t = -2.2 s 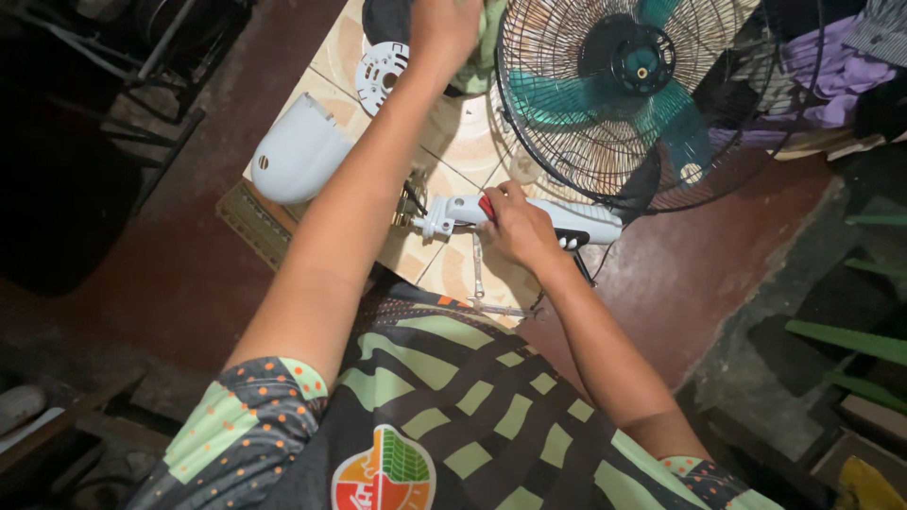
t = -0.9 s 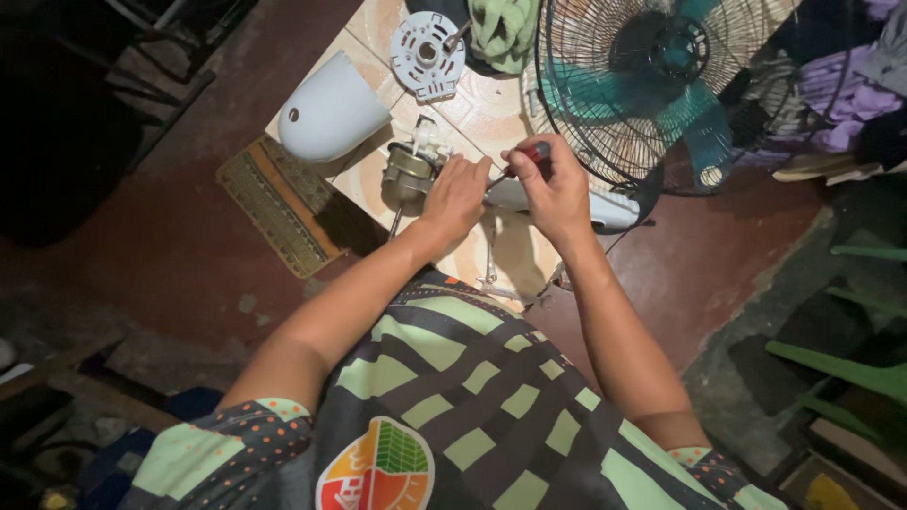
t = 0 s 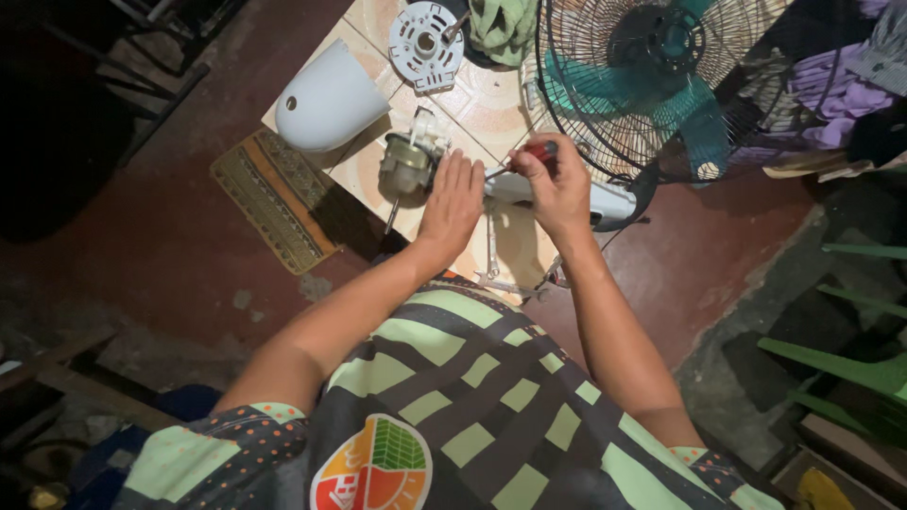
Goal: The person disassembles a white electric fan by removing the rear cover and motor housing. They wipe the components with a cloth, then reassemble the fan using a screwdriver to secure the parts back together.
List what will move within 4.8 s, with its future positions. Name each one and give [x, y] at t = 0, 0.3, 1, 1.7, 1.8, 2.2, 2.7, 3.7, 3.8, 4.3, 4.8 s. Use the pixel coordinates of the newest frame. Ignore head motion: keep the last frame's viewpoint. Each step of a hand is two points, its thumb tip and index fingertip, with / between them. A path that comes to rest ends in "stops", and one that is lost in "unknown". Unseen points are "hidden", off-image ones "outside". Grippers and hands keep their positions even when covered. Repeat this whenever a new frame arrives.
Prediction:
white fan stand with motor: [505, 188] [495, 185] [487, 185] [491, 186] [494, 188] [498, 194] [504, 203] [497, 139] [489, 126] [480, 109] outside
red-handled screwdriver: [520, 160] [521, 161] [523, 152] [539, 137] [523, 133] [489, 146] [448, 109] stops
left hand: [470, 194]/[475, 162] [461, 210]/[464, 192] [462, 211]/[466, 200] [467, 211]/[468, 201] [470, 212]/[468, 201] [468, 210]/[466, 200] [463, 208]/[462, 200] [439, 171]/[442, 148] [436, 162]/[437, 140] [440, 157]/[441, 134] [495, 172]/[500, 148]
right hand: [522, 154]/[530, 145] [533, 147]/[538, 143] [535, 136]/[539, 135] [568, 127]/[574, 117] [543, 135]/[551, 126] [510, 160]/[509, 140] [507, 162]/[499, 153] [468, 176]/[470, 142] [470, 173]/[471, 138] [467, 170]/[469, 140] [512, 164]/[516, 145]

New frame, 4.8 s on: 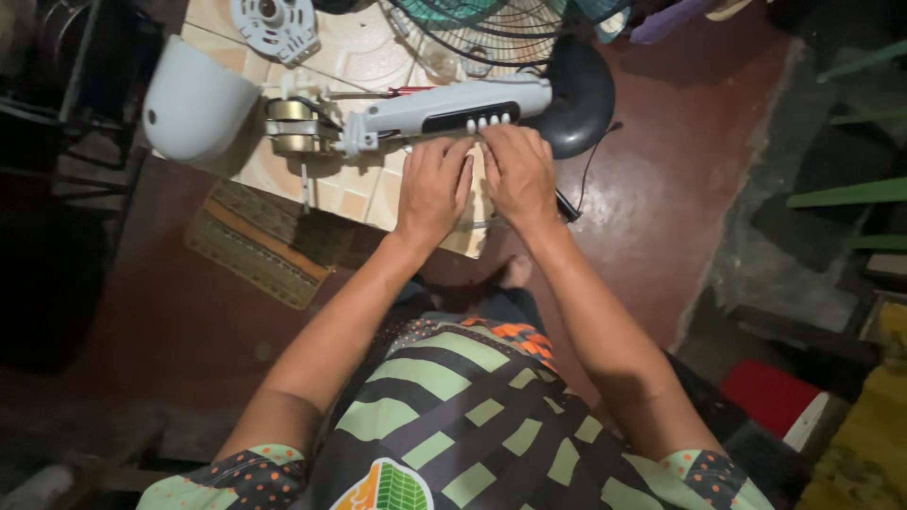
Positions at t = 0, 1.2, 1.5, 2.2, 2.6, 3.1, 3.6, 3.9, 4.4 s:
white fan stand with motor: [408, 115] [408, 115] [408, 115] [408, 115] [408, 115] [408, 115] [408, 115] [415, 173] [454, 182]
black and red screwdriver: hidden [445, 183] [459, 184] [452, 178] [440, 209] [401, 187] [397, 155] [433, 176] [439, 189]
left hand: [471, 164]/[468, 139] [416, 159]/[413, 142] [411, 155]/[405, 139] [410, 164]/[406, 153] [404, 197]/[395, 179] [341, 169]/[328, 150] [304, 149]/[295, 129] [361, 193]/[358, 194] [415, 216]/[408, 242]
right hand: [486, 150]/[483, 131] [448, 153]/[449, 147] [462, 177]/[472, 169] [463, 190]/[468, 178] [445, 238]/[457, 217] [413, 215]/[423, 185] [416, 191]/[430, 159] [457, 194]/[466, 159] [460, 182]/[468, 161]

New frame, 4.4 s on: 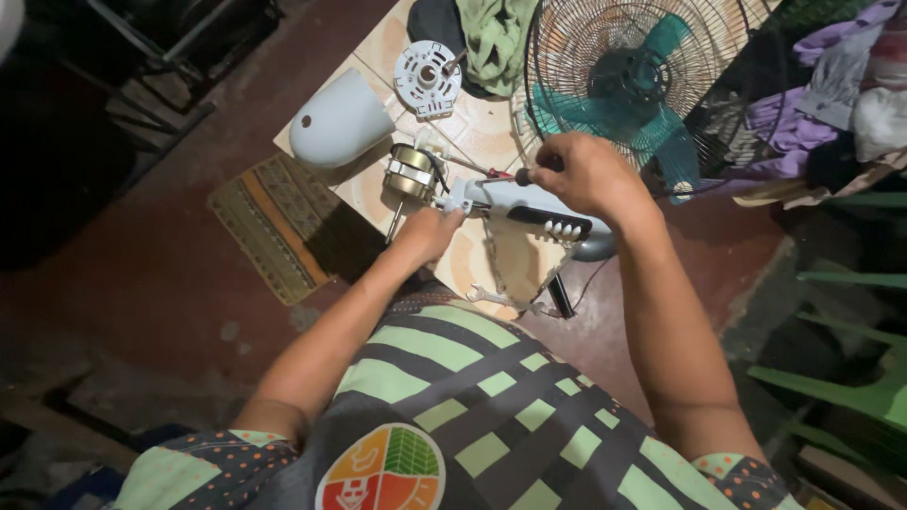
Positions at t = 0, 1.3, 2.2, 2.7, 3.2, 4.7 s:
black and red screwdriver: [519, 177] [504, 191] [511, 189] stops
left hand: [462, 213]/[443, 238] [473, 224]/[479, 219] [473, 224]/[480, 220] [475, 223]/[485, 222] [475, 229]/[483, 223] [474, 219]/[481, 217]
right hand: [536, 177]/[544, 166] [493, 183]/[527, 168] [509, 174]/[529, 162] [517, 155]/[529, 178] [504, 174]/[539, 160] [525, 195]/[515, 175]

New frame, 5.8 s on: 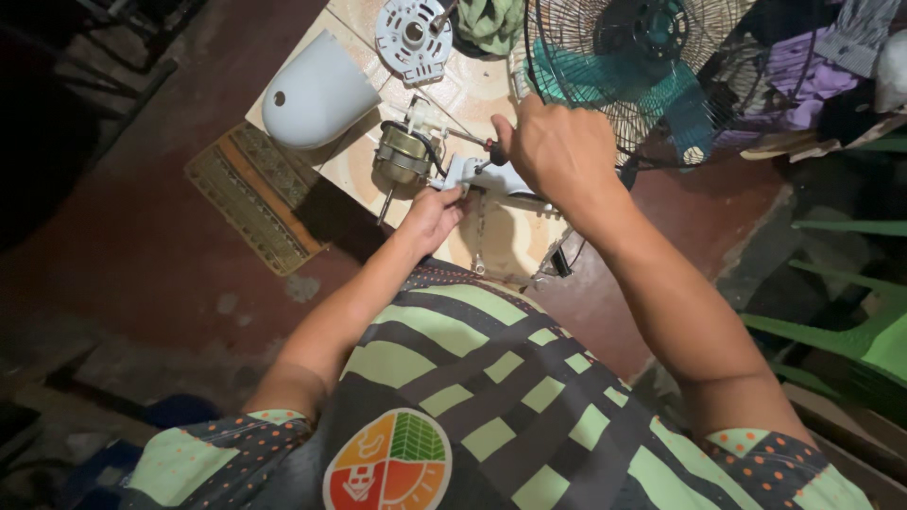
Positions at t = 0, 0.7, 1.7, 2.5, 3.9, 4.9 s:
white fan stand with motor: [496, 177] [489, 182] [491, 176] [485, 170] [500, 198] [516, 209]
black and red screwdriver: [499, 153] [490, 159] [519, 115] stops
left hand: [459, 188]/[469, 182] [459, 187]/[468, 182] [450, 183]/[455, 185] [444, 174]/[450, 198] [405, 201]/[395, 204] [412, 207]/[401, 230]
right hand: [495, 128]/[533, 125] [479, 157]/[514, 147] [531, 152]/[538, 115] [503, 186]/[507, 150] [462, 214]/[460, 164] [452, 223]/[464, 182]

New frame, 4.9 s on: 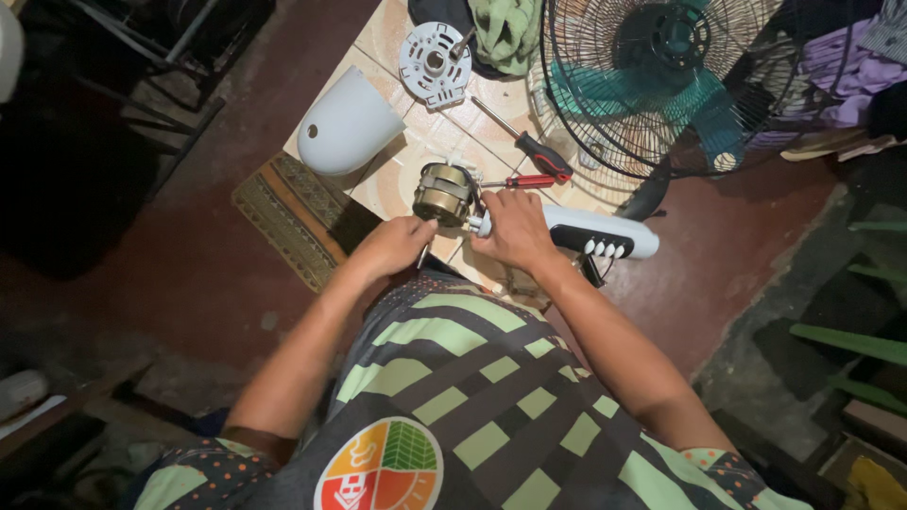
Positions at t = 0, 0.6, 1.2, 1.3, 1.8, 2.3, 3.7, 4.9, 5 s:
white dome motor cover: [349, 123] [347, 124] [366, 156] [367, 157] [389, 160] [375, 153] stops
round white slotted plate: [435, 62] [435, 62] [435, 62] [435, 62] [435, 62] [435, 62] [428, 65] [478, 152] [483, 161]
left hand: [433, 224]/[424, 245] [364, 171]/[295, 100] [363, 204]/[336, 123] [364, 210]/[337, 127] [383, 210]/[368, 125] [405, 77]/[374, 25] [424, 73]/[402, 39] [485, 168]/[431, 106] [491, 176]/[435, 109]
right hand: [473, 238]/[484, 197] [482, 247]/[491, 202] [496, 246]/[500, 208] [496, 244]/[501, 205] [497, 239]/[507, 200] [500, 234]/[509, 201] [494, 229]/[505, 202] [510, 217]/[514, 199] [512, 218]/[512, 202]

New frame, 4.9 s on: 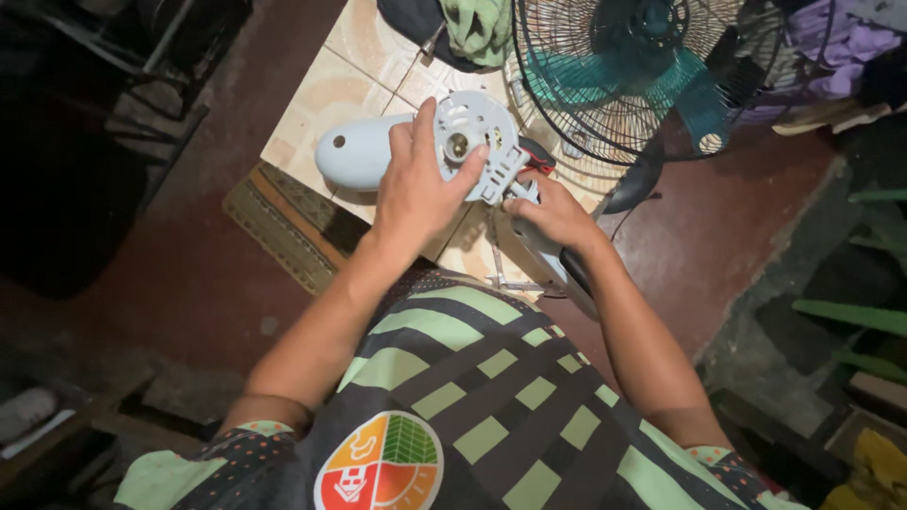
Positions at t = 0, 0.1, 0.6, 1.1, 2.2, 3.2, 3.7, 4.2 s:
white fan stand with motor: [527, 220] [528, 220] [538, 234] [531, 226] [531, 214] [540, 226] [548, 226] [557, 220]
white dome motor cover: [361, 153] [361, 153] [361, 153] [361, 153] [361, 153] [361, 153] [366, 151] [424, 158]
round white slotted plate: [473, 139] [479, 147] [507, 165] [494, 161] [470, 154] [487, 171] [508, 158] [520, 140]
left hand: [483, 157]/[425, 95] [489, 164]/[429, 99] [515, 187]/[459, 112] [506, 181]/[456, 110] [475, 169]/[414, 111] [421, 167]/[410, 142] [401, 204]/[398, 105] [425, 205]/[421, 111]
right hand: [510, 206]/[514, 188] [512, 207]/[512, 191] [516, 204]/[512, 187] [506, 208]/[508, 181] [496, 215]/[513, 178] [522, 199]/[523, 180] [543, 188]/[535, 179] [558, 174]/[540, 155]

